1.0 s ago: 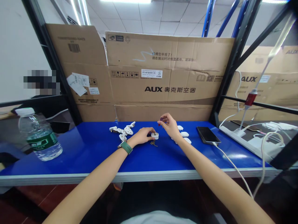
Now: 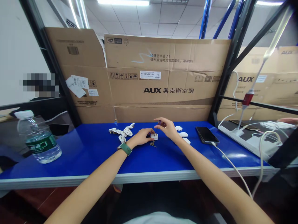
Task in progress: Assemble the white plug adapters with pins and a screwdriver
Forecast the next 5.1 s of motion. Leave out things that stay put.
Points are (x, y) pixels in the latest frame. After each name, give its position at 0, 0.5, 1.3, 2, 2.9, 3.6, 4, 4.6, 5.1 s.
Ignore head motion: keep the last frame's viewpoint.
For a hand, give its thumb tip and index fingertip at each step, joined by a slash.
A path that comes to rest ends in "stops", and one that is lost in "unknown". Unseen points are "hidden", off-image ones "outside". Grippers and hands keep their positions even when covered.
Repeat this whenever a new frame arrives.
white plug base with pins: hidden hidden hidden hidden hidden (129, 125) (144, 128) (148, 133) (149, 133)
left hand: (154, 140)/(155, 135) (154, 140)/(155, 135) (154, 139)/(155, 135) (131, 128)/(133, 126) (128, 129)/(128, 128) (128, 123)/(129, 123) (146, 127)/(143, 126) (149, 133)/(150, 131) (151, 138)/(152, 131)
right hand: (156, 125)/(154, 120) (156, 125)/(155, 123) (163, 119)/(161, 115) (161, 136)/(154, 133) (155, 142)/(153, 143) (158, 135)/(156, 136) (159, 134)/(158, 134) (165, 130)/(164, 130) (167, 131)/(167, 129)

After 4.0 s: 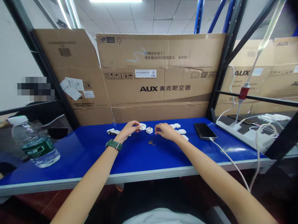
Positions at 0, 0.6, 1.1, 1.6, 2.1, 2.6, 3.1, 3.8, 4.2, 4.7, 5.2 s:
white plug base with pins: (142, 127) (145, 133) (147, 132) (149, 133) (148, 131) (148, 128) (149, 128) (151, 127) (156, 128) hidden hidden
white plug cover: hidden hidden (166, 127) (162, 128) (161, 127) (157, 119) (152, 128) (152, 126) (157, 126) hidden hidden
left hand: (144, 126)/(141, 126) (147, 132)/(148, 130) (149, 137)/(149, 130) (149, 139)/(152, 131) (150, 136)/(150, 129) (150, 131)/(149, 125) (152, 134)/(151, 127) (153, 129)/(150, 127) (151, 129)/(158, 125) (154, 131)/(157, 129) (149, 130)/(152, 132)
right hand: (156, 133)/(156, 132) (163, 129)/(161, 128) (165, 129)/(165, 128) (165, 129)/(161, 127) (163, 128)/(160, 124) (158, 120)/(156, 116) (152, 131)/(151, 127) (154, 130)/(153, 127) (160, 128)/(156, 127) (157, 128)/(153, 122) (158, 136)/(158, 135)

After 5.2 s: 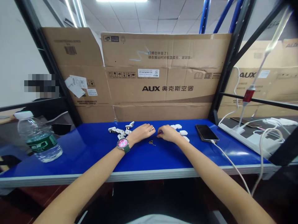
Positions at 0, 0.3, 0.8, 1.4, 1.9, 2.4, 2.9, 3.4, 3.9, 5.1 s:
white plug base with pins: hidden hidden (151, 130) (151, 130) (152, 132) (153, 133) stops
white plug cover: hidden hidden (152, 131) (152, 131) (153, 134) (154, 135) stops
small dark screw: (157, 136) (157, 133) (155, 128) (152, 127) hidden hidden hidden hidden hidden hidden
left hand: (150, 130)/(152, 131) (148, 128)/(152, 128) (152, 135)/(152, 128) (154, 133)/(153, 129) (154, 137)/(154, 130) (154, 138)/(156, 132) (154, 139)/(156, 133) (154, 140)/(155, 135) (154, 142)/(156, 136) (154, 140)/(155, 133)
right hand: (159, 136)/(159, 135) (160, 135)/(158, 136) (158, 129)/(156, 129) (155, 127)/(153, 127) (155, 128)/(152, 129) (156, 129)/(153, 129) (154, 133)/(152, 132) (155, 134)/(153, 134) (154, 135)/(153, 134) (156, 132)/(154, 131)

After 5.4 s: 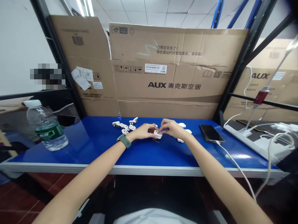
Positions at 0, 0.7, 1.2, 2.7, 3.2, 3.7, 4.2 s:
right hand: (161, 133)/(159, 133) (162, 132)/(158, 134) (164, 131)/(157, 132) (160, 134)/(158, 134) (159, 135)/(157, 135) (162, 129)/(159, 126) (168, 116)/(169, 113)

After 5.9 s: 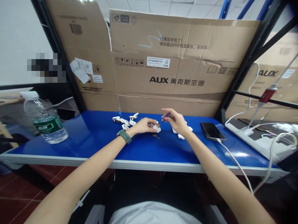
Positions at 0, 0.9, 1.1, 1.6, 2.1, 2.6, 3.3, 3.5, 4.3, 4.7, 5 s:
small red-handled screwdriver: (164, 119) (164, 118) (163, 118) (167, 119) (174, 119) (193, 128) hidden hidden hidden hidden hidden
white plug base with pins: (156, 128) (153, 121) (152, 120) (155, 121) (149, 121) (152, 124) stops
white plug cover: (156, 130) (152, 123) (151, 122) (153, 121) (148, 122) (151, 125) stops
white plug base with pins: hidden hidden hidden hidden hidden hidden (133, 124) (133, 124) (140, 122) (141, 122) (149, 118)
white plug cover: hidden hidden hidden hidden (176, 129) (175, 131) (165, 128) (165, 129) (165, 115) (164, 117) (161, 118)
left hand: (159, 132)/(159, 127) (154, 125)/(156, 118) (153, 124)/(155, 117) (154, 123)/(157, 118) (150, 124)/(150, 120) (155, 127)/(151, 123) (134, 117)/(134, 117) (138, 118)/(136, 119) (142, 124)/(141, 122) (142, 124)/(142, 121) (151, 122)/(152, 117)
right hand: (166, 117)/(162, 110) (167, 116)/(165, 116) (166, 118)/(165, 117) (170, 112)/(170, 121) (175, 108)/(173, 111) (174, 125)/(175, 125) (167, 130)/(164, 126) (167, 132)/(163, 128) (166, 116)/(162, 113) (164, 120)/(162, 115) (161, 122)/(161, 118)

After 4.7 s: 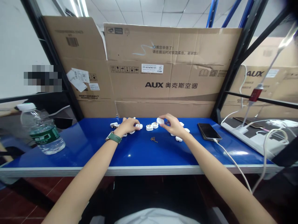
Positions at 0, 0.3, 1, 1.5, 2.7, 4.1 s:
white plug base with pins: (139, 126) (147, 123) (152, 126) (154, 125) (152, 123) (154, 143)
white plug cover: (160, 121) (157, 122) (155, 126) (156, 124) (153, 125) (155, 146)
left hand: (140, 128)/(140, 126) (148, 126)/(149, 121) (156, 132)/(153, 126) (156, 130)/(154, 126) (150, 122)/(152, 121) (153, 150)/(155, 141)
right hand: (161, 124)/(159, 119) (159, 126)/(158, 121) (157, 129)/(153, 126) (160, 128)/(153, 125) (156, 128)/(159, 128) (156, 139)/(154, 138)

